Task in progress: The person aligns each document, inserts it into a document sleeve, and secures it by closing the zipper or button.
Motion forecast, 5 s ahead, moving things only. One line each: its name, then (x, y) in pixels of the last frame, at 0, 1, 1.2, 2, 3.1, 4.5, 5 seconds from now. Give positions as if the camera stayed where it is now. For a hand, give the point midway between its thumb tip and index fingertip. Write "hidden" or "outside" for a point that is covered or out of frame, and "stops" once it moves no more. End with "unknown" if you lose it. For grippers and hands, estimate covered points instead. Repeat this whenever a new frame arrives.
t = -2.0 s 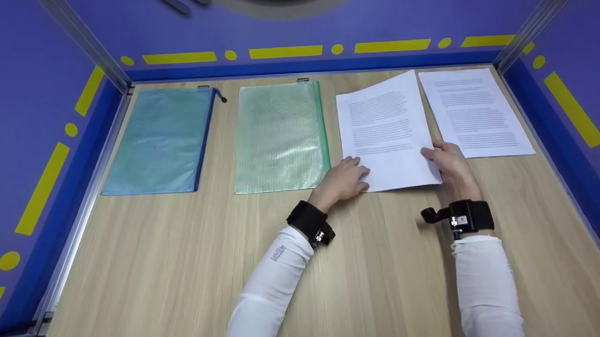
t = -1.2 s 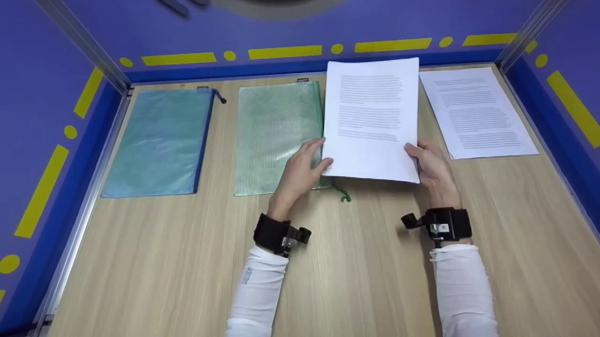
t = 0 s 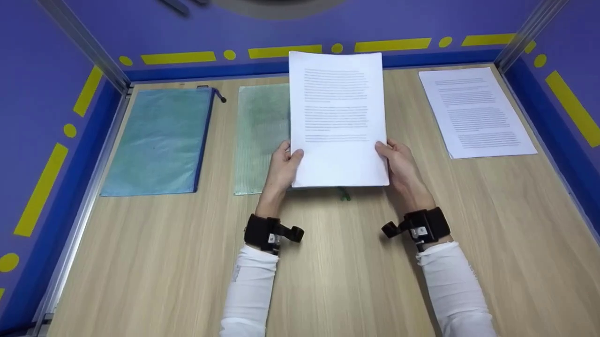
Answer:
stack of printed white paper: (337, 119) (347, 126) (350, 126) (377, 118) (394, 118) stops
left hand: (304, 149) (315, 156) (317, 155) (311, 171) (320, 166) (320, 167) (315, 158)
right hand: (378, 143) (382, 148) (386, 148) (408, 145) (423, 144) stops

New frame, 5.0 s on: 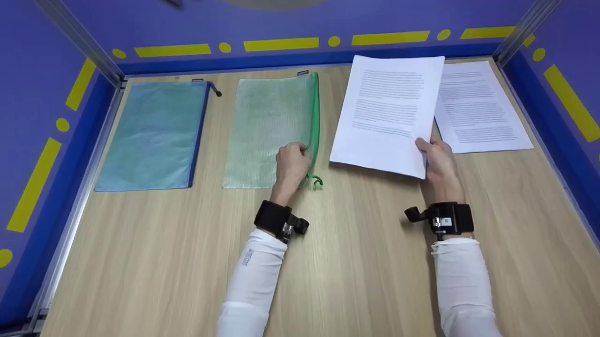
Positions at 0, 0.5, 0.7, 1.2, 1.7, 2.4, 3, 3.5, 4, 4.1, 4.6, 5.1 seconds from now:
stack of printed white paper: (387, 115) (377, 117) (375, 116) (376, 117) (367, 124) (363, 127) (358, 124) (353, 121) stops
right hand: (418, 140) (413, 139) (413, 138) (415, 136) (408, 140) (402, 140) (395, 134) (389, 133) (387, 134) (387, 134) (387, 137) (388, 132)

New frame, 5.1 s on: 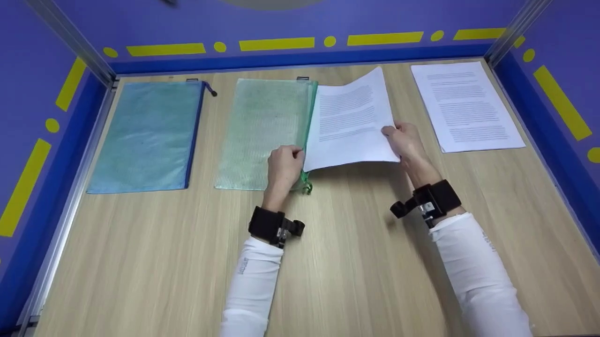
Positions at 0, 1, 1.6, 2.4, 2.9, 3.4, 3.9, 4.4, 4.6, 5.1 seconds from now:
stack of printed white paper: (345, 121) (329, 128) (327, 132) (318, 131) (305, 131) (294, 131) (286, 132) (280, 132) (278, 132) (272, 133)
right hand: (385, 131) (363, 138) (372, 142) (359, 145) (349, 145) (339, 144) (329, 144) (321, 146) (319, 146) (317, 149)

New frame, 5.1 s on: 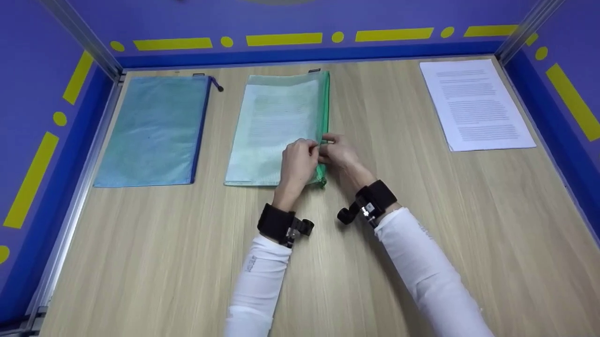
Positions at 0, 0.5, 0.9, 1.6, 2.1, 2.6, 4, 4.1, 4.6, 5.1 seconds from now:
left hand: (322, 149) (321, 150) (325, 154) (327, 166) (326, 183) (325, 181) (322, 154) stops
right hand: (323, 146) (340, 140) (361, 139) (369, 140) (367, 139) (366, 141) (340, 150) (335, 154) (323, 161) (326, 161)

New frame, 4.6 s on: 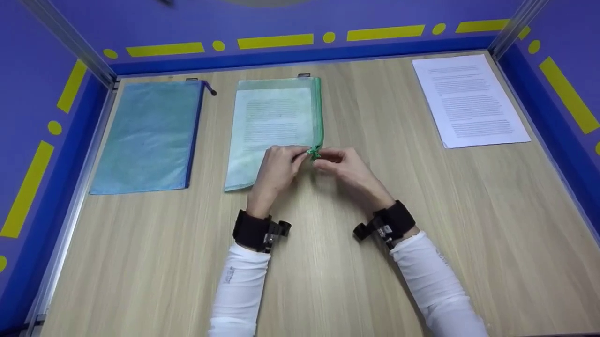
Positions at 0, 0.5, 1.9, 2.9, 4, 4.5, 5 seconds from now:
stack of printed white paper: (272, 129) (272, 129) (282, 129) (303, 119) (311, 118) stops
green mesh zipper sleeve: (276, 126) (276, 126) (285, 127) (306, 117) (314, 117) stops
left hand: (314, 156) (315, 157) (322, 160) (309, 154) (277, 144) (266, 142) (256, 141)
right hand: (316, 162) (319, 162) (339, 151) (351, 147) (373, 139) (385, 137) (399, 136)

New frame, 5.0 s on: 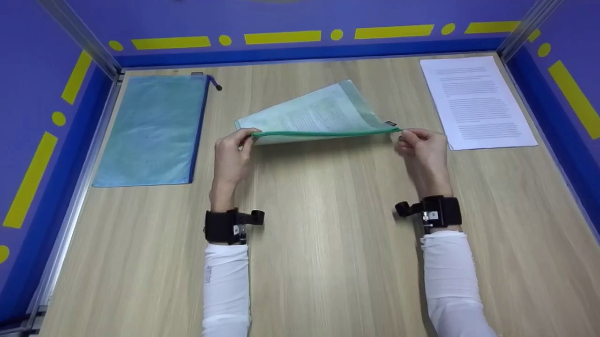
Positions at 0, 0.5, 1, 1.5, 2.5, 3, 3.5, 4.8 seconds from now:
stack of printed white paper: (313, 118) (312, 118) (311, 112) (317, 115) (324, 125) (334, 130) (335, 122) (348, 130)
green mesh zipper sleeve: (318, 116) (317, 116) (316, 110) (322, 113) (329, 123) (339, 128) (340, 120) (351, 126)
left hand: (261, 138) (259, 137) (274, 137) (303, 146) (335, 177) (317, 160) (282, 140) (311, 162)
right hand: (405, 136) (409, 135) (390, 131) (377, 135) (358, 143) (366, 143) (370, 138) (391, 143)

